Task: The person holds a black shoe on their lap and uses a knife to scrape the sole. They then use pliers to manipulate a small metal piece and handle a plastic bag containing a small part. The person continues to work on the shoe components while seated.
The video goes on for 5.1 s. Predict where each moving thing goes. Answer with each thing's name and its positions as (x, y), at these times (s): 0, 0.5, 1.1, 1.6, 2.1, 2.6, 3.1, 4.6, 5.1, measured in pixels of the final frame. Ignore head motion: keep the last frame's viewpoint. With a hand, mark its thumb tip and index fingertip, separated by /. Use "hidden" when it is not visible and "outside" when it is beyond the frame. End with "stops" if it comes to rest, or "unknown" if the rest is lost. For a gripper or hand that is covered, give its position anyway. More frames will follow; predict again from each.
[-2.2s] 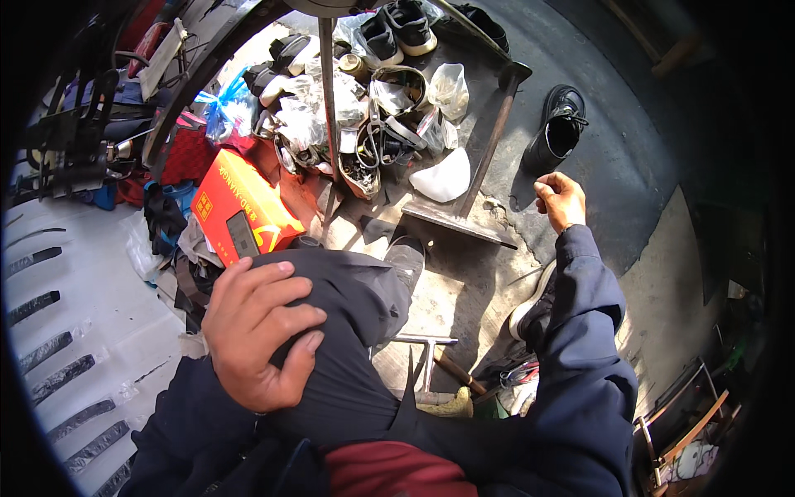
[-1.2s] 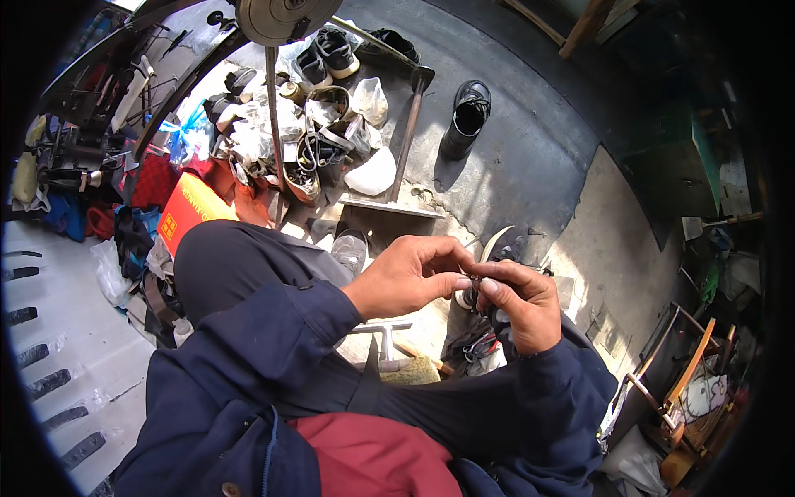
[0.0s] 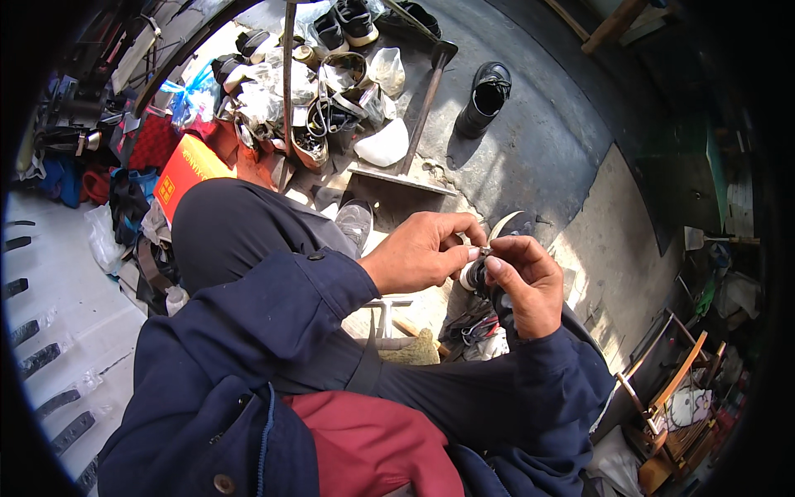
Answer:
right hand: (492, 261)/(493, 246) (491, 257)/(489, 246) (490, 259)/(485, 251) (488, 259)/(488, 250) (487, 262)/(487, 251) (489, 259)/(483, 250) stops

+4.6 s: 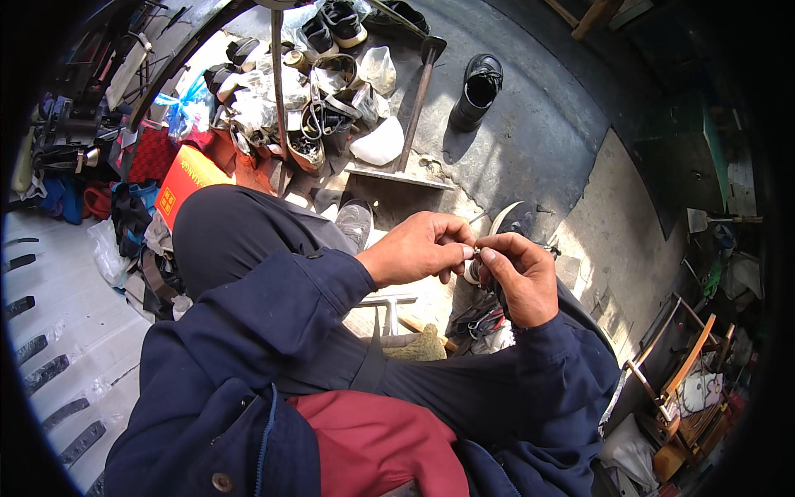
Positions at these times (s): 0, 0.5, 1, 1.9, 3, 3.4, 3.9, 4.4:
small metal zipper slider with dark pull: (477, 251) (477, 250) (475, 249) (475, 246) (454, 223) hidden hidden hidden
left hand: (471, 250)/(468, 256) (468, 250)/(469, 251) (467, 246)/(466, 257) (466, 244)/(464, 259) (449, 219)/(450, 232) (431, 221)/(430, 228) stops
right hand: (485, 252)/(477, 244) (481, 255)/(478, 243) (481, 253)/(477, 246) (484, 249)/(477, 249) (666, 276)/(662, 266) (416, 326)/(418, 325) (455, 314)/(460, 311) (429, 331)/(436, 328)

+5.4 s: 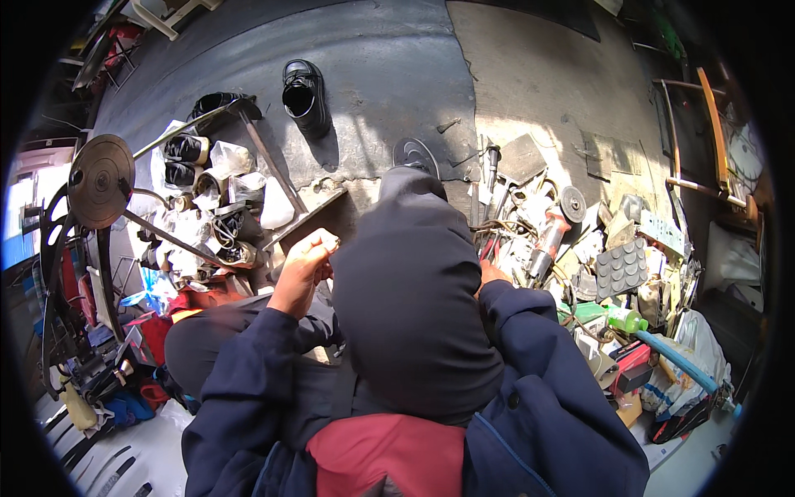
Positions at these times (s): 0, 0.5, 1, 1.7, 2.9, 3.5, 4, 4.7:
black metal pincer pliers: hidden hidden outside (254, 259) (277, 215) (276, 215) (276, 216) (283, 219)
small metal zipper slider with dark pull: (338, 242) (334, 233) (282, 202) (226, 225) (233, 222) (236, 226) (239, 231) (231, 240)
left hand: (333, 242)/(332, 250) (329, 235)/(336, 247) (280, 209)/(293, 212) (225, 232)/(237, 233) (230, 231)/(242, 234) (233, 236)/(249, 236) (238, 236)/(248, 241) (231, 246)/(241, 251)
right hand: (476, 285)/(484, 270) (517, 276)/(508, 241) outside (262, 245)/(273, 231) (308, 230)/(288, 201) (308, 228)/(281, 193) (314, 227)/(279, 196) (317, 225)/(289, 198)

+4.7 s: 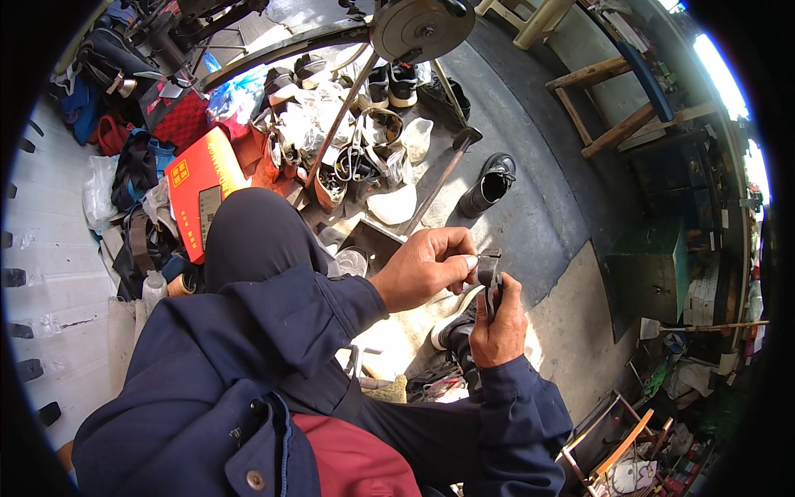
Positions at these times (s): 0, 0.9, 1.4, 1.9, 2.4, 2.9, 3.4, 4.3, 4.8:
black metal pincer pliers: (491, 282) (499, 278) (491, 280) (490, 281) (488, 281) (487, 282) (525, 279) (530, 285) (544, 287)
small metal zipper slider with dark pull: (478, 258) (475, 253) (477, 253) (480, 255) (478, 255) (477, 256) (482, 260) (481, 295) (486, 295)
left hand: (474, 261)/(470, 270) (469, 262)/(467, 256) (468, 260)/(469, 253) (470, 261)/(470, 256) (469, 261)/(467, 256) (468, 262)/(466, 257) (474, 260)/(475, 267) (477, 291)/(475, 304) (470, 289)/(488, 293)
right hand: (484, 301)/(498, 274) (484, 296)/(496, 269) (485, 297)/(504, 261) (478, 298)/(498, 264) (478, 298)/(494, 269) (480, 298)/(493, 275) (503, 292)/(497, 272) (485, 302)/(500, 275) (513, 294)/(517, 273)

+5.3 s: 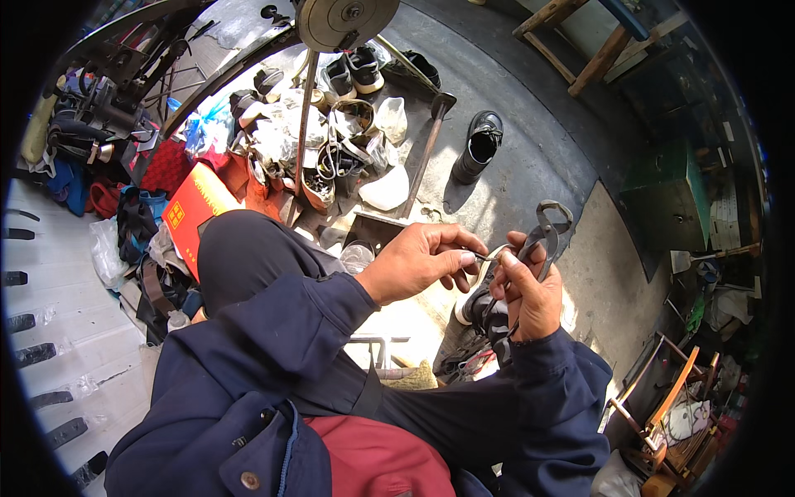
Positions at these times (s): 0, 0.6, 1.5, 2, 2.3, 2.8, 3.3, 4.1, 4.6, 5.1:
black metal pincer pliers: (543, 241) (528, 241) (527, 243) (517, 246) (516, 248) (514, 249) (512, 249) (494, 270) hidden hidden
small metal zipper slider with dark pull: (484, 257) (479, 254) (477, 258) (479, 268) (479, 270) (478, 274) (478, 276) hidden hidden hidden
left hand: (472, 259)/(483, 250) (463, 237)/(463, 254) (463, 244)/(467, 250) (473, 275)/(483, 262) (470, 274)/(469, 268) (470, 278)/(471, 269) (474, 283)/(473, 270) (471, 293)/(476, 284) (472, 301)/(478, 293) (491, 296)/(489, 288)
right hand: (509, 255)/(509, 235) (505, 261)/(498, 242) (505, 264)/(495, 243) (492, 266)/(488, 248) (488, 268)/(489, 248) (486, 273)/(488, 247) (487, 273)/(487, 250) (491, 293)/(484, 276) (456, 314)/(460, 304) (473, 303)/(476, 295)

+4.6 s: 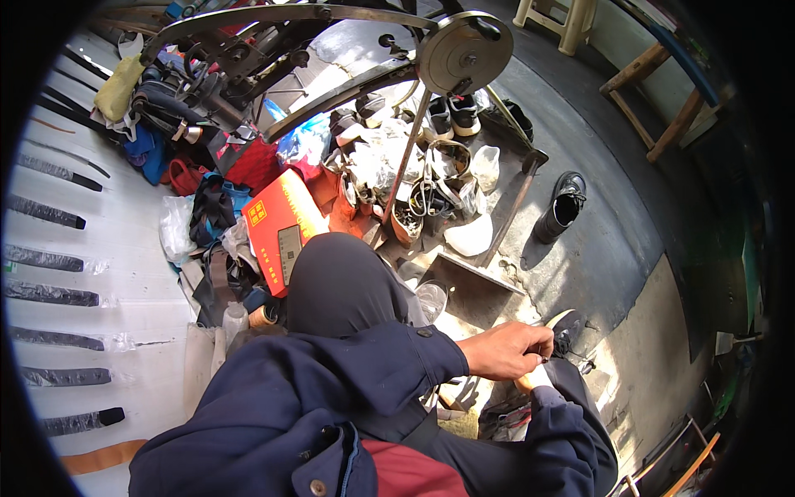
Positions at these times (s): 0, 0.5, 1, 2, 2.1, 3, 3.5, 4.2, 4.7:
small clear plastic bag: hidden hidden hidden hidden hidden hidden (442, 169) (483, 157) (569, 289)
left hand: (535, 361)/(542, 355) (553, 360)/(552, 351) (557, 326)/(558, 322) (503, 222)/(499, 223) (465, 190)/(463, 190) (441, 156)/(444, 152) (427, 163)/(440, 159) (478, 142)/(475, 142) (552, 264)/(567, 251)
right hand: (508, 367)/(514, 359) (526, 359)/(530, 353) (585, 307)/(576, 306) (587, 326)/(586, 324) (582, 344)/(586, 341) (594, 358)/(601, 353) (605, 362)/(606, 352) (610, 366)/(606, 352) (587, 331)/(575, 314)

